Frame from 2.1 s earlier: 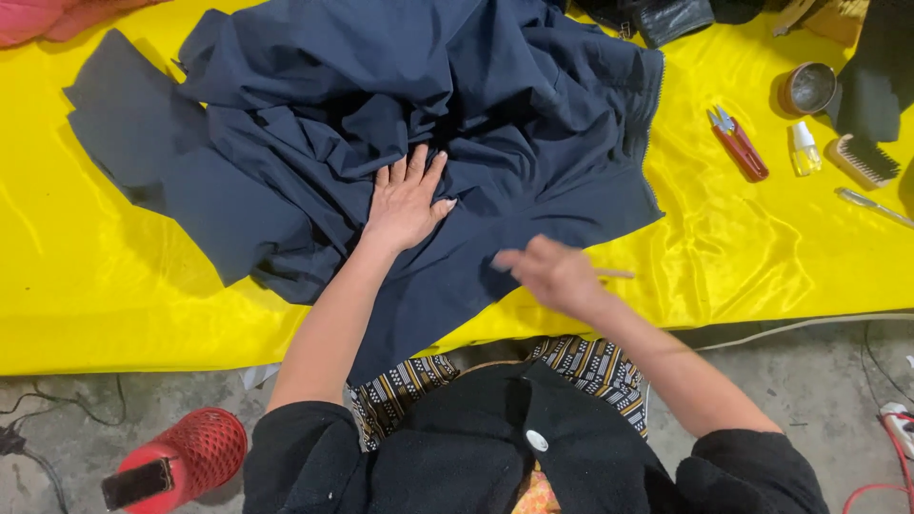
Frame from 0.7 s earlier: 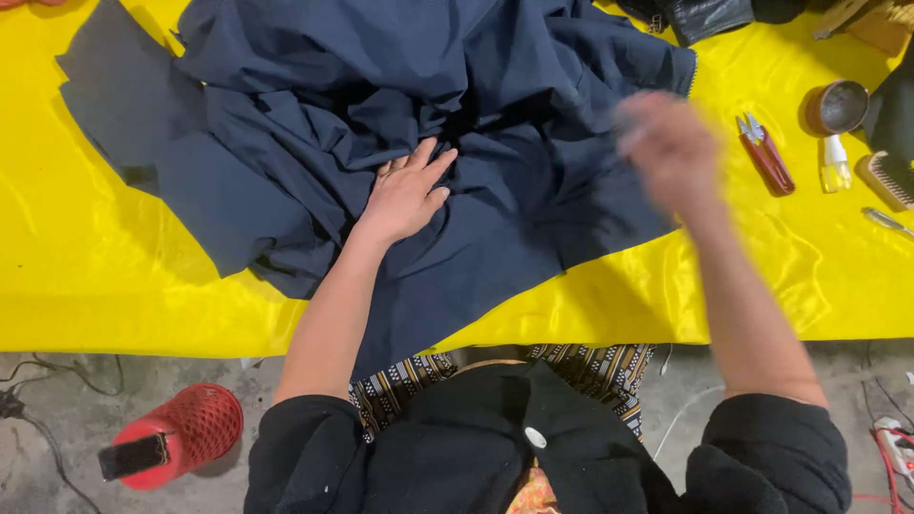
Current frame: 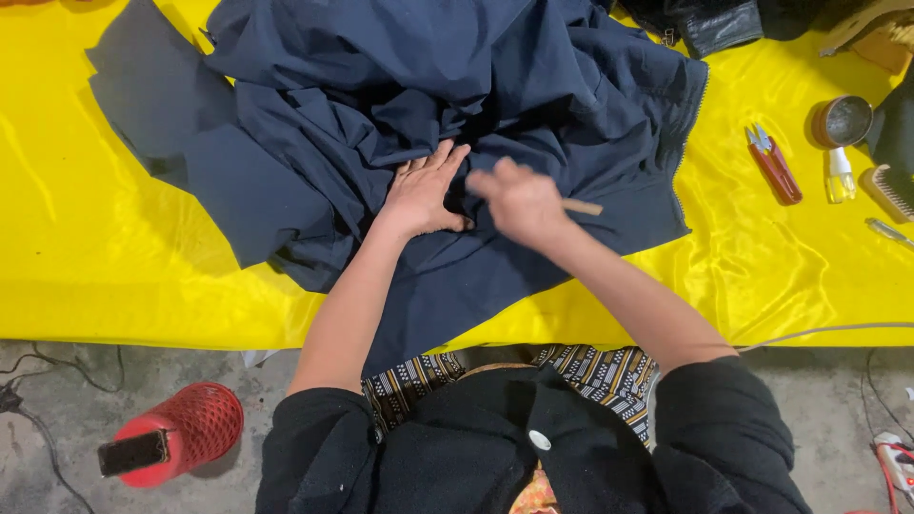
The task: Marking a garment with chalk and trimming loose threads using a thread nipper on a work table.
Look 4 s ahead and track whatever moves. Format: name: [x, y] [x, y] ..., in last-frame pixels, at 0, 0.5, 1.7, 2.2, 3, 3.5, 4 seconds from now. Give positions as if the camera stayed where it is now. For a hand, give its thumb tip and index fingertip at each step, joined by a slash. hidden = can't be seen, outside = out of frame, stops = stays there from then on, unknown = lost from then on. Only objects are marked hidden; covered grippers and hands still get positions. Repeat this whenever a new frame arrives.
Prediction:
wooden-handled dauber with cloth head: [540, 196] [580, 185] outside outside [831, 195] [823, 196] [823, 196]
left hand: [471, 225]/[465, 148] [472, 226]/[467, 147] [513, 203]/[497, 138] [471, 201]/[453, 137] [447, 222]/[427, 156] [423, 231]/[404, 158] [423, 227]/[402, 155]
right hand: [493, 188]/[476, 173] [528, 174]/[515, 157] outside outside [856, 188]/[816, 163] unknown

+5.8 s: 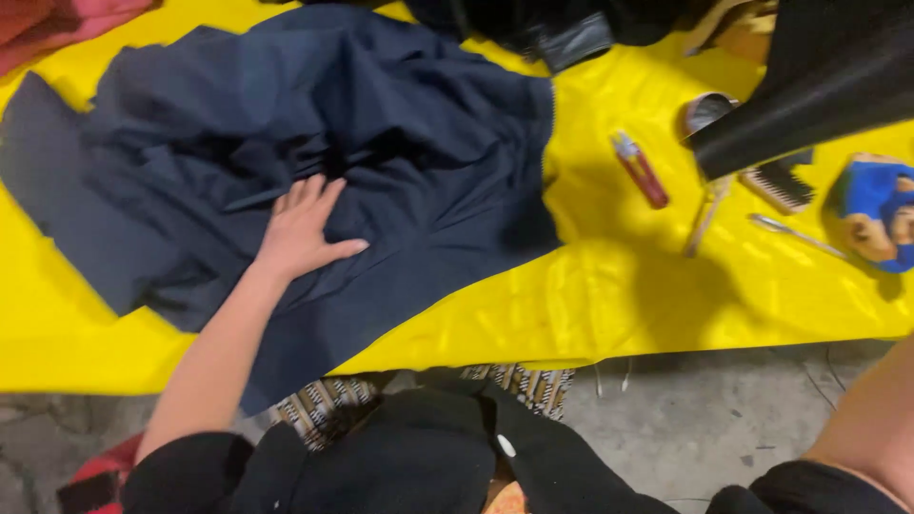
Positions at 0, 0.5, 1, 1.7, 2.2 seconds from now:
navy blue jacket: [307, 178] [307, 178] [355, 170] [346, 165] [350, 164]
black and gold hair dryer: hidden [647, 145] [657, 169] [727, 187] [681, 220]
left hand: [365, 245]/[339, 180] [435, 353]/[429, 282] [450, 297]/[439, 230] [532, 262]/[519, 188] [419, 267]/[398, 207]

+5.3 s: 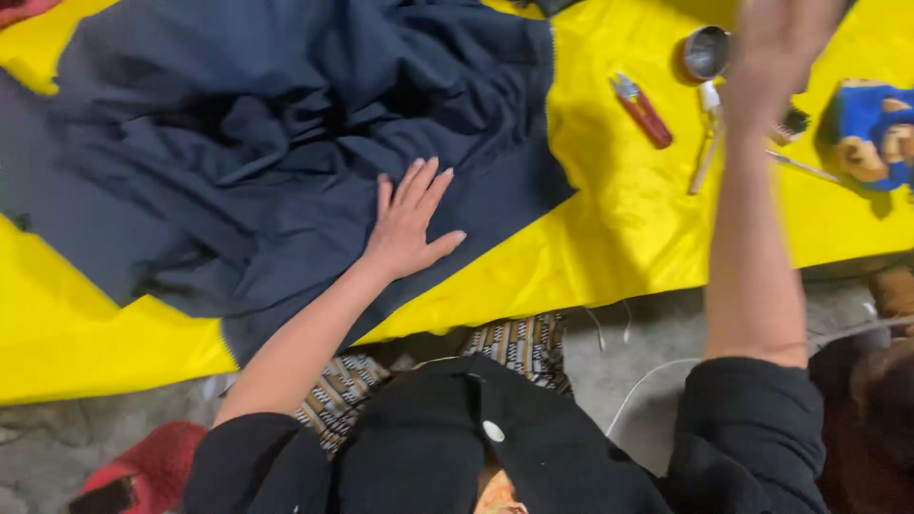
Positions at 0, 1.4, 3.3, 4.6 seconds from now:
navy blue jacket: [307, 143] [352, 141] [327, 104] [335, 20]
left hand: [460, 233]/[447, 173] [250, 205]/[213, 181] [224, 147]/[177, 118] [336, 41]/[312, 15]
right hand: [769, 19]/[763, 6] [402, 93]/outside [399, 41]/outside outside

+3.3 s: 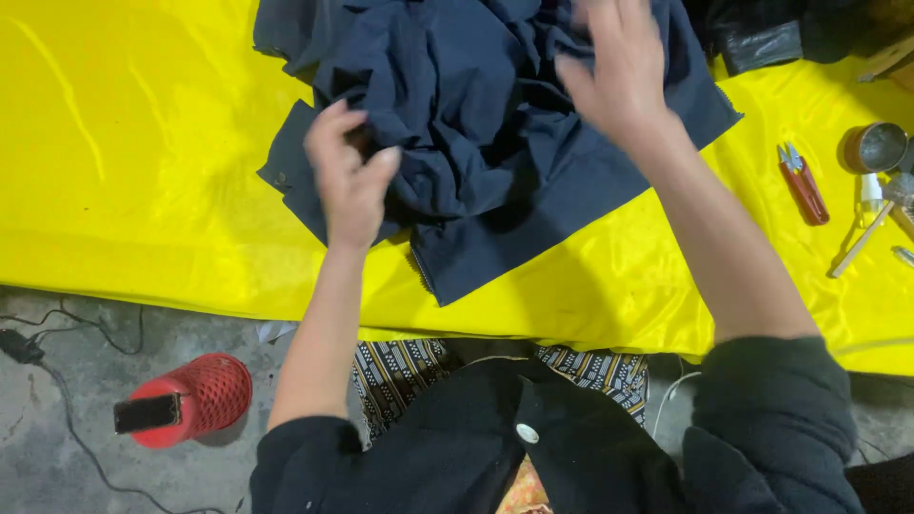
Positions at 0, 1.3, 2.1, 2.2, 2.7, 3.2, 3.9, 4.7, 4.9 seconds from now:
navy blue jacket: [478, 114] [492, 35] [452, 147] [445, 147] [459, 127] [450, 125] [448, 128] [442, 130] [443, 134]
left hand: [392, 144]/[359, 113] [483, 54]/[456, 27] [455, 276]/[471, 248] [472, 235]/[488, 181] [463, 142]/[462, 130] [491, 261]/[485, 199] [502, 287]/[498, 273] [512, 280]/[493, 197] [513, 278]/[495, 197]
right hand: [549, 62]/outside [811, 20]/outside [547, 135]/[563, 55] [541, 126]/[562, 50] [598, 93]/[639, 38] [552, 181]/[590, 129] [513, 219]/[513, 178] [689, 138]/[693, 119] [871, 166]/outside

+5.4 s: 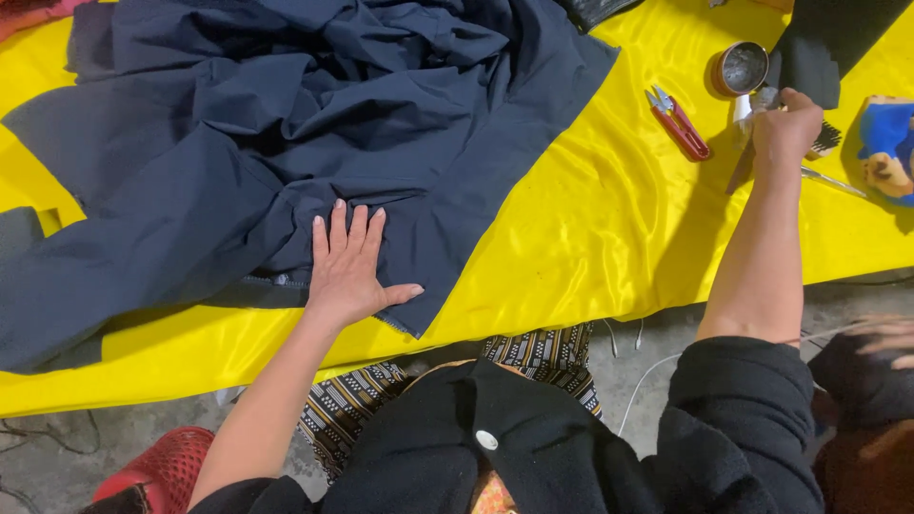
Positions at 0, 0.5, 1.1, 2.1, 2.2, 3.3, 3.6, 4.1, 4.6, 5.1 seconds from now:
wooden-handled dauber with cloth head: [753, 138] [748, 110] [733, 87] [450, 222] [427, 249] [471, 248] [463, 262] [518, 274] [516, 263] [481, 249]
left hand: [423, 285]/[383, 209] [422, 287]/[382, 209] [420, 289]/[379, 220] [397, 318]/[340, 250] [398, 319]/[339, 248] [400, 330]/[343, 256] [397, 332]/[360, 262] [390, 324]/[358, 263] [406, 329]/[373, 271] [409, 335]/[376, 277]
right hand: [759, 115]/[782, 90] [740, 74]/[754, 60] [729, 44]/[741, 27] [416, 212]/[394, 205] [393, 246]/[367, 236] [439, 235]/[413, 221] [445, 280]/[410, 258] [479, 266]/[457, 255] [475, 243]/[462, 236] [443, 249]/[421, 240]

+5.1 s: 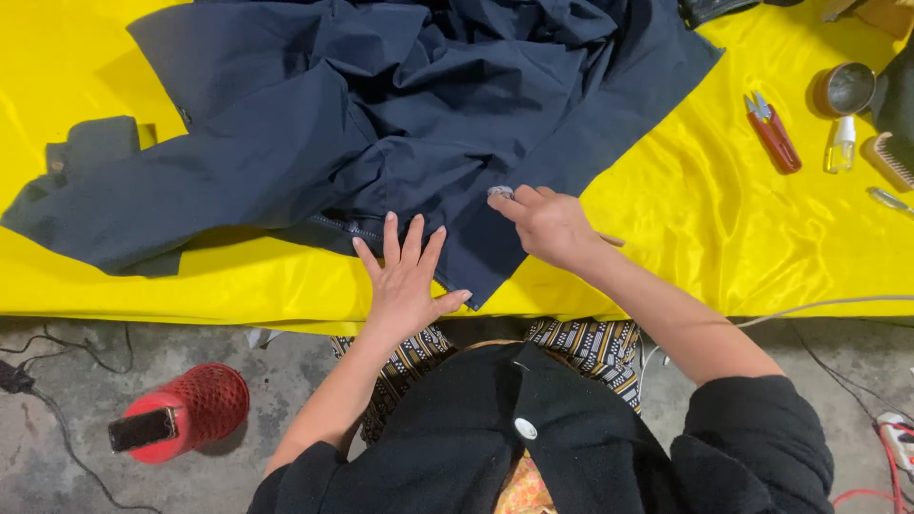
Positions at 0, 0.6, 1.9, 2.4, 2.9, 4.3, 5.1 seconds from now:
wooden-handled dauber with cloth head: [557, 217] [561, 151] [594, 215] [607, 228] [592, 183] [477, 247] [518, 296]
left hand: [464, 294]/[441, 233] [462, 297]/[443, 243] [464, 295]/[435, 247] [462, 291]/[433, 248] [461, 293]/[429, 248] [463, 303]/[405, 241] [454, 304]/[423, 238]
right hand: [512, 215]/[491, 203] [523, 129]/[500, 119] [549, 201]/[532, 190] [569, 207]/[561, 199] [550, 163]/[534, 153] [438, 251]/[411, 246] [474, 303]/[453, 295]

